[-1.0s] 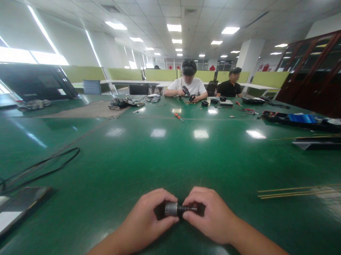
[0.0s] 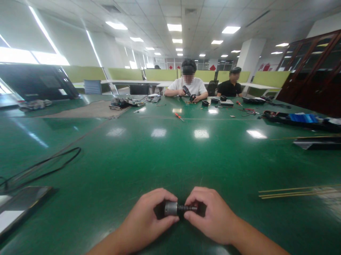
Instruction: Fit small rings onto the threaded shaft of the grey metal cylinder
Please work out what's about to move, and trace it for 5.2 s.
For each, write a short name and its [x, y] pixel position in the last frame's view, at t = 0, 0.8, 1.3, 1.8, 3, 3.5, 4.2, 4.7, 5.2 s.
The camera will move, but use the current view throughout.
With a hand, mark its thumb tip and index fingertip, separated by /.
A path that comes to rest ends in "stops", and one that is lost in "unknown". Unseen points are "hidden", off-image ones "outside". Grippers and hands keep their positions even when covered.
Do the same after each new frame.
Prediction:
grey metal cylinder with threaded shaft: [176, 208] [176, 208] [176, 208] [175, 207] [174, 205] [174, 204] [173, 204] [172, 203] [172, 201]
left hand: [174, 216]/[177, 205] [174, 216]/[176, 205] [174, 217]/[176, 205] [173, 216]/[176, 205] [173, 214]/[174, 202] [173, 213]/[173, 202] [173, 211]/[173, 201] [173, 211]/[173, 200] [172, 209]/[172, 199]
right hand: [188, 216]/[187, 213] [189, 215]/[188, 213] [188, 214]/[189, 214] [189, 214]/[189, 213] [193, 209]/[190, 207] [195, 209]/[192, 205] [195, 209]/[195, 207] [197, 207]/[195, 205] [199, 204]/[198, 202]

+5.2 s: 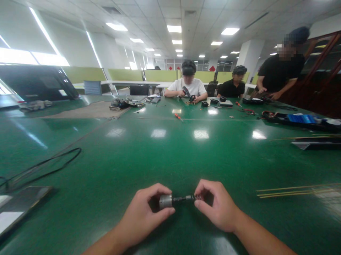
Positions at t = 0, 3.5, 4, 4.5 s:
grey metal cylinder with threaded shaft: [172, 200] hidden hidden [146, 190]

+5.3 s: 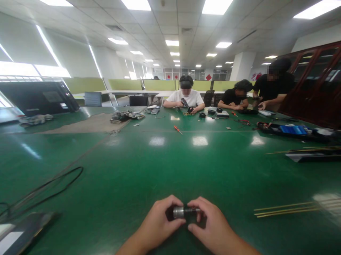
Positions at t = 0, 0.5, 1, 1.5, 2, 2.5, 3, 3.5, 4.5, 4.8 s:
grey metal cylinder with threaded shaft: [183, 212] [186, 215] stops
right hand: [194, 228]/[187, 210] [193, 225]/[187, 216] [191, 223]/[189, 222] [191, 223]/[190, 223] [192, 223]/[191, 224] [192, 223]/[192, 223] stops

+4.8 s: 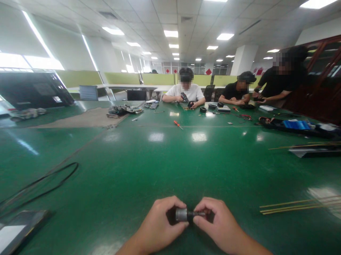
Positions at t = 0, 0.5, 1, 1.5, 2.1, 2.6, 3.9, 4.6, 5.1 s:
right hand: [196, 219]/[196, 219] [197, 218]/[196, 219] [197, 217]/[197, 219] [198, 217]/[198, 219] [199, 217]/[200, 219] [199, 217]/[200, 219] [201, 216]/[203, 217] [203, 216]/[205, 216] [202, 214]/[204, 215]

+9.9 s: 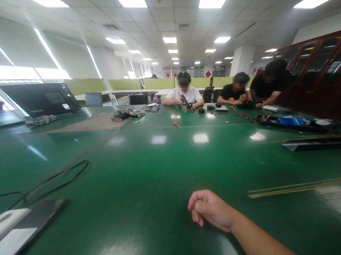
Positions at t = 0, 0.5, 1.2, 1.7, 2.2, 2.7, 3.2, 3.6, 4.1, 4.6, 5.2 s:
grey metal cylinder with threaded shaft: hidden [136, 211] [185, 197] [186, 199] stops
right hand: [194, 207]/[190, 211] [192, 209]/[190, 206] [196, 207]/[188, 192] [194, 206]/[189, 200] [192, 205]/[190, 204] stops

